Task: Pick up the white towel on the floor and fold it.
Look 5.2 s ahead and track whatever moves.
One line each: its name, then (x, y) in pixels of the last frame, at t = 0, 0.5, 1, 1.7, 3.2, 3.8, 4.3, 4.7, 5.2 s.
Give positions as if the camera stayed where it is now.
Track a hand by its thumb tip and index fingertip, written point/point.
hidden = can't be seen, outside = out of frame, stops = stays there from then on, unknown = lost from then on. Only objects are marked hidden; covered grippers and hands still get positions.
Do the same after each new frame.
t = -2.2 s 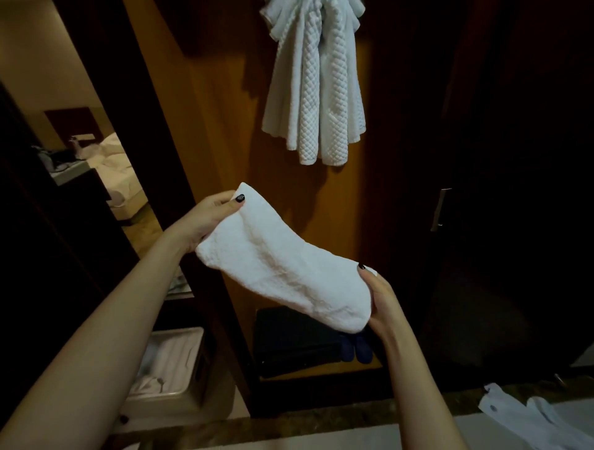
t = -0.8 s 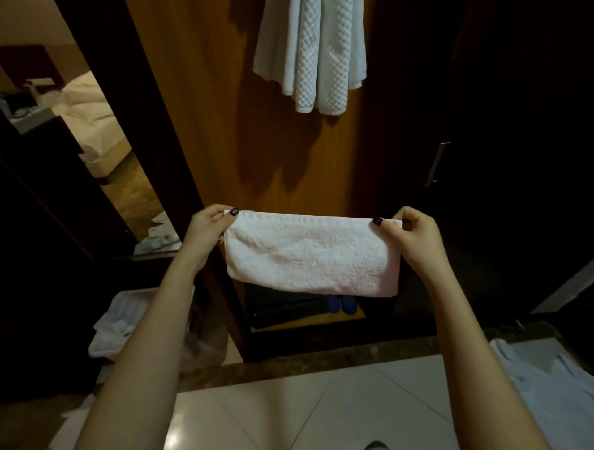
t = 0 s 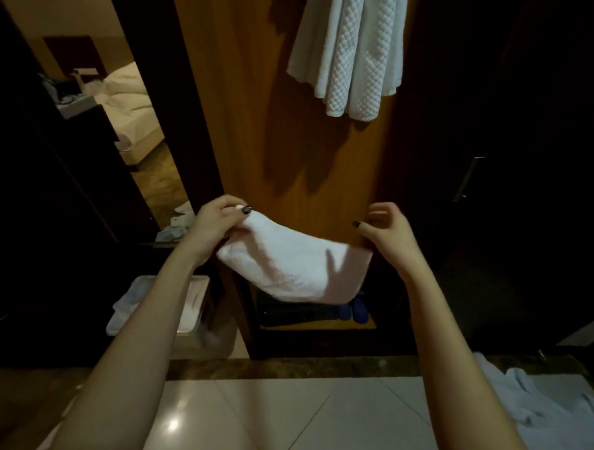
small white towel: (293, 264) (271, 274) (290, 277) (299, 268) (306, 243) (302, 194) (301, 173) (307, 177) (307, 183)
left hand: (247, 208)/(249, 207) (275, 211)/(275, 211) (291, 211)/(289, 218) (282, 202)/(286, 207) (293, 191)/(285, 178) (288, 134)/(286, 131) (275, 117)/(276, 117) (271, 125)/(269, 125) (275, 121)/(277, 123)
right hand: (354, 224)/(366, 209) (273, 238)/(277, 236) (301, 207)/(300, 215) (316, 203)/(308, 207) (303, 160)/(314, 163) (312, 210)/(316, 199) (329, 228)/(337, 226) (358, 217)/(366, 233) (345, 232)/(346, 239)

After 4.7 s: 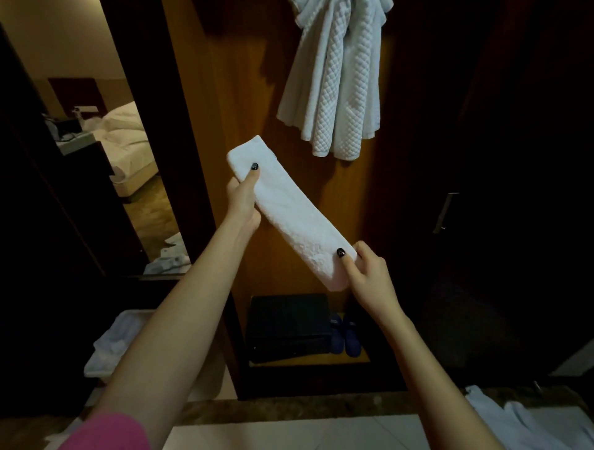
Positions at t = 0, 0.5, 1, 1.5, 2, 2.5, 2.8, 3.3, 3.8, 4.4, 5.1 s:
small white towel: (292, 213) (292, 219) (277, 228) (295, 212) (330, 156) (346, 33) outside outside outside outside outside
left hand: (259, 167)/(257, 167) (263, 163)/(265, 164) (257, 161)/(267, 165) (249, 176)/(244, 175) (271, 139)/(259, 120) (278, 39)/(280, 31) outside outside outside outside outside
right hand: (340, 250)/(347, 265) (328, 265)/(330, 271) (307, 274)/(300, 280) (356, 234)/(356, 228) (403, 170)/(396, 162) (414, 33)/(409, 24) outside outside outside outside outside

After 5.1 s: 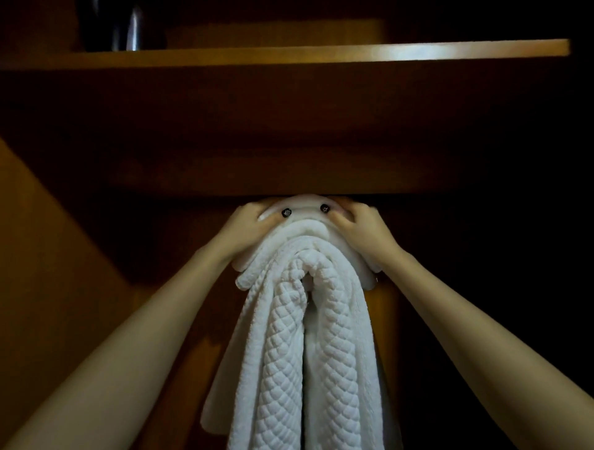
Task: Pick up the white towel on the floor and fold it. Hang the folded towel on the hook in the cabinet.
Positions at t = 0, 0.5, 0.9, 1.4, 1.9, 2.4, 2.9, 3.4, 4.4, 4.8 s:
small white towel: (306, 206) (305, 202) (304, 200) (298, 212) (305, 209) (293, 222) hidden hidden hidden hidden
left hand: (288, 209)/(289, 208) (290, 209)/(299, 194) (294, 199)/(297, 205) (262, 218)/(273, 229) (256, 219)/(265, 219) (391, 422)/(387, 352) unknown
right hand: (327, 207)/(329, 221) (324, 203)/(319, 209) (319, 198)/(316, 208) (328, 210)/(322, 223) (358, 216)/(356, 217) outside/(527, 445) unknown

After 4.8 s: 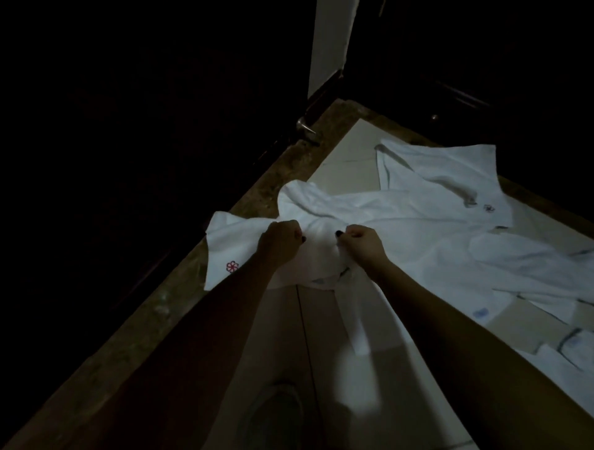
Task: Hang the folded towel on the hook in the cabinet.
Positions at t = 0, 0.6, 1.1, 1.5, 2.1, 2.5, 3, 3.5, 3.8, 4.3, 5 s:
left hand: (302, 238)/(292, 237) outside unknown

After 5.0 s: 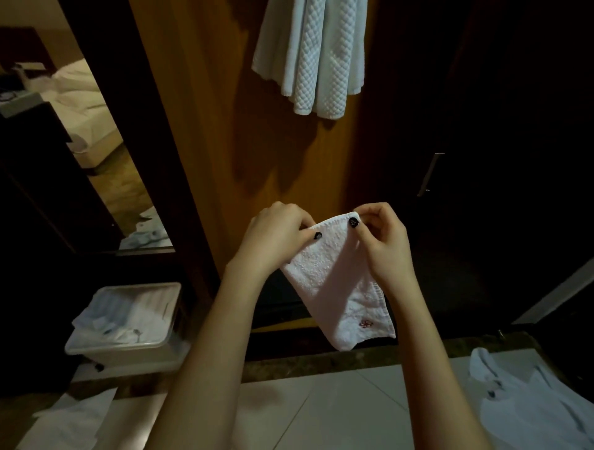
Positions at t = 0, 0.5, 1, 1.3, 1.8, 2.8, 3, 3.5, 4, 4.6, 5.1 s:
small white towel with red flower logo: (340, 281) (326, 293) (322, 278) (318, 275) (308, 269) (321, 148) (317, 138) (322, 155) (318, 155) (307, 144) (338, 122)
left hand: (320, 226)/(321, 229) (313, 236)/(317, 241) (322, 232)/(316, 228) (307, 216)/(305, 215) (304, 207)/(301, 202) (303, 63)/(304, 69) (286, 47)/(286, 55) (264, 92)/(260, 102) (286, 68)/(287, 74) (295, 26)/(300, 27) (264, 75)/(259, 78)
right hand: (352, 218)/(354, 211) (344, 236)/(340, 232) (331, 228)/(322, 227) (319, 217)/(317, 221) (319, 212)/(318, 219) (330, 209)/(343, 210) (342, 213)/(354, 218) (392, 187)/(393, 201) (356, 227)/(349, 226) (325, 219)/(324, 235) (421, 152)/(416, 136)

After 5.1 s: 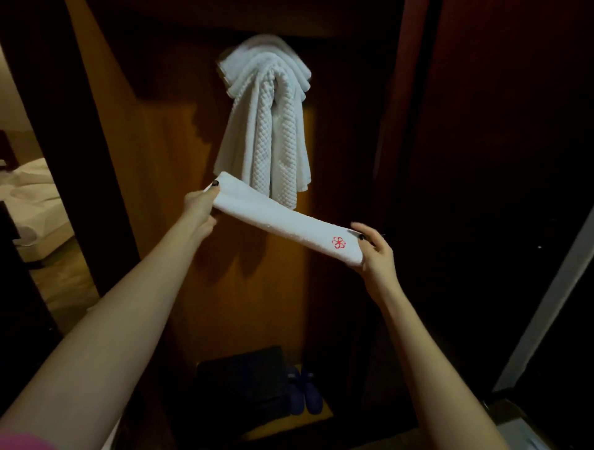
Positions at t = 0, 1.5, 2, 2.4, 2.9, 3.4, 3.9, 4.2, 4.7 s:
small white towel with red flower logo: (286, 222) (262, 15) (262, 34) (265, 40) (265, 38) (264, 38) (265, 37) (268, 39) (270, 42)
left hand: (221, 188)/(217, 189) (205, 7)/(199, 4) (212, 48)/(208, 52) (218, 64)/(220, 60) (213, 55)/(218, 51) (212, 59)/(201, 57) (253, 33)/(256, 28) (260, 33)/(251, 35) (259, 35)/(257, 39)
right hand: (357, 244)/(350, 231) (312, 19)/(308, 7) (304, 53)/(301, 43) (304, 70)/(303, 67) (311, 51)/(305, 48) (316, 50)/(316, 66) (277, 37)/(275, 32) (277, 37)/(280, 49) (283, 44)/(278, 51)

